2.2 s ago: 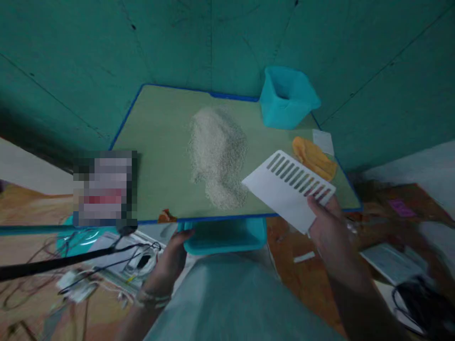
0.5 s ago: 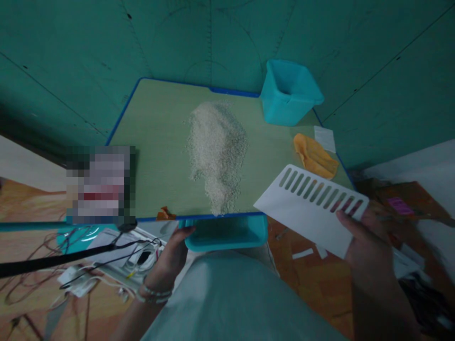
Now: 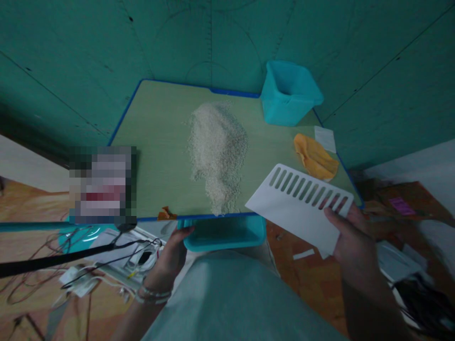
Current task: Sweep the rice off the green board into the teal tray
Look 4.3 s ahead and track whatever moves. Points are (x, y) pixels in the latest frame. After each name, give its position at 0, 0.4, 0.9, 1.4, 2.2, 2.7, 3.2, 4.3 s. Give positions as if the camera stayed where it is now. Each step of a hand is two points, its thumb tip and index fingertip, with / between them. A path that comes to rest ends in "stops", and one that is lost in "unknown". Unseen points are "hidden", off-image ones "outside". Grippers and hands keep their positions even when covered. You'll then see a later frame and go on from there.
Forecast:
white slotted plastic scraper: (301, 207) (287, 205) (280, 202) (298, 184) (275, 199) (288, 178) (271, 190) (270, 194)
left hand: (194, 226)/(198, 214) (194, 224)/(198, 212) (195, 225)/(199, 210) (193, 226)/(198, 213) (196, 225)/(198, 209) (193, 227)/(196, 217) (193, 226)/(196, 224) (191, 227)/(195, 217)
right hand: (321, 205)/(327, 199) (309, 204)/(312, 192) (303, 205)/(306, 191) (314, 191)/(324, 175) (297, 202)/(298, 188) (305, 186)/(314, 171) (292, 193)/(295, 180) (292, 196)/(296, 184)

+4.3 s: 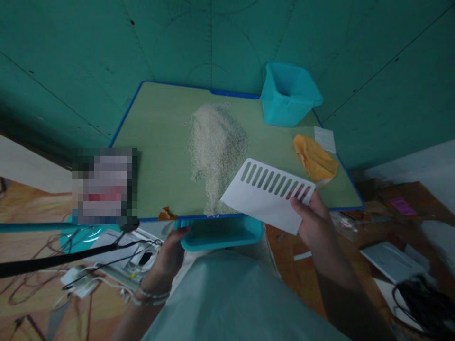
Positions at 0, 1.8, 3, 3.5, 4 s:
white slotted plastic scraper: (269, 194) (246, 185) (237, 184) (230, 187) (227, 191)
pile of white rice: (218, 151) (214, 144) (215, 140) stops
left hand: (192, 227)/(195, 217) (174, 210)/(177, 210) unknown
right hand: (291, 197)/(294, 185) (270, 182)/(268, 174) (263, 183)/(260, 179) (254, 185)/(251, 183) (252, 187)/(250, 187)

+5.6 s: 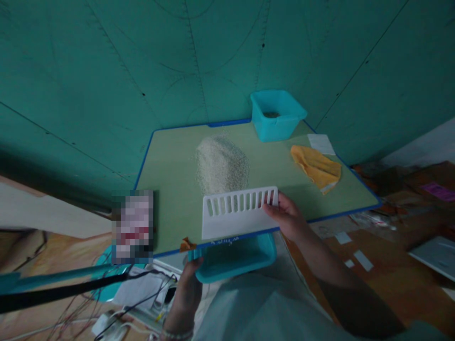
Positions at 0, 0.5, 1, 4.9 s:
white slotted plastic scraper: (240, 212) (242, 203) (244, 205) (274, 194)
right hand: (261, 207)/(260, 204) (262, 197)/(261, 194) (265, 197)/(264, 192) (294, 191)/(292, 186)

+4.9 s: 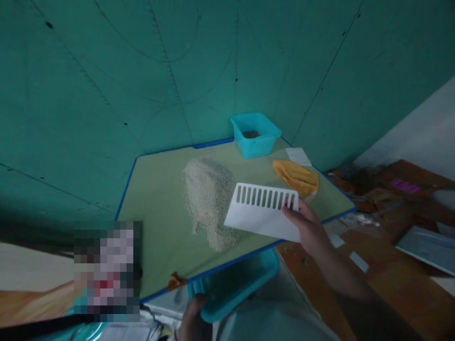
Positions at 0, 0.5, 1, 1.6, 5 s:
white slotted plastic scraper: (264, 211) (262, 228) (266, 219) (268, 216) (227, 237)
teal plastic tray: hidden (240, 284) (238, 282) (239, 282) (237, 294)
right hand: (282, 207)/(280, 202) (280, 220)/(278, 216) (286, 213)/(283, 207) (287, 213)/(285, 208) (243, 225)/(242, 221)

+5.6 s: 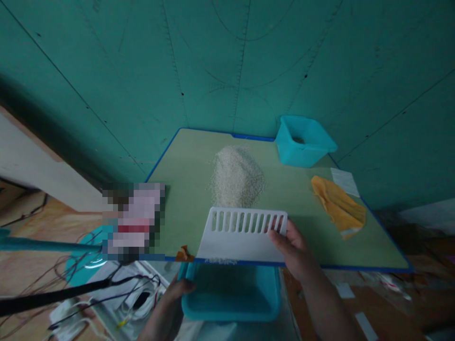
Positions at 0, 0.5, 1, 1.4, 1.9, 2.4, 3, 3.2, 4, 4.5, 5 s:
white slotted plastic scraper: (245, 233) (244, 233) (242, 231) (243, 230) (245, 231) (246, 232) (246, 238) (247, 240) (250, 255) (268, 213) (256, 224)
teal plastic tray: (230, 291) (230, 287) (229, 282) (228, 279) (232, 281) (233, 282) (231, 283) (230, 284) stops
right hand: (270, 229)/(265, 225) (269, 229)/(262, 224) (269, 228)/(264, 224) (270, 226)/(269, 221) (271, 229)/(268, 220) (272, 230)/(268, 222) (272, 237)/(267, 232) (273, 239)/(268, 236) (278, 253)/(274, 252) (289, 222)/(290, 214) (279, 227)/(277, 223)

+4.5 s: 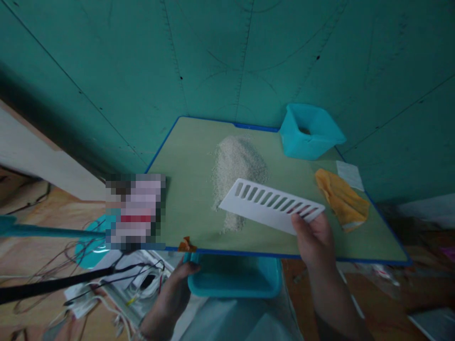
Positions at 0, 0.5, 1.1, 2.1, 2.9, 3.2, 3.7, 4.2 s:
white slotted plastic scraper: (270, 206) (258, 217) (254, 237) (256, 215) (252, 248) (252, 250) (257, 232) (252, 242)
right hand: (292, 215)/(293, 207) (282, 220)/(279, 216) (281, 241)/(277, 240) (280, 223)/(278, 218) (277, 252)/(275, 249) (277, 254)/(273, 252) (283, 240)/(279, 237) (278, 247)/(273, 244)

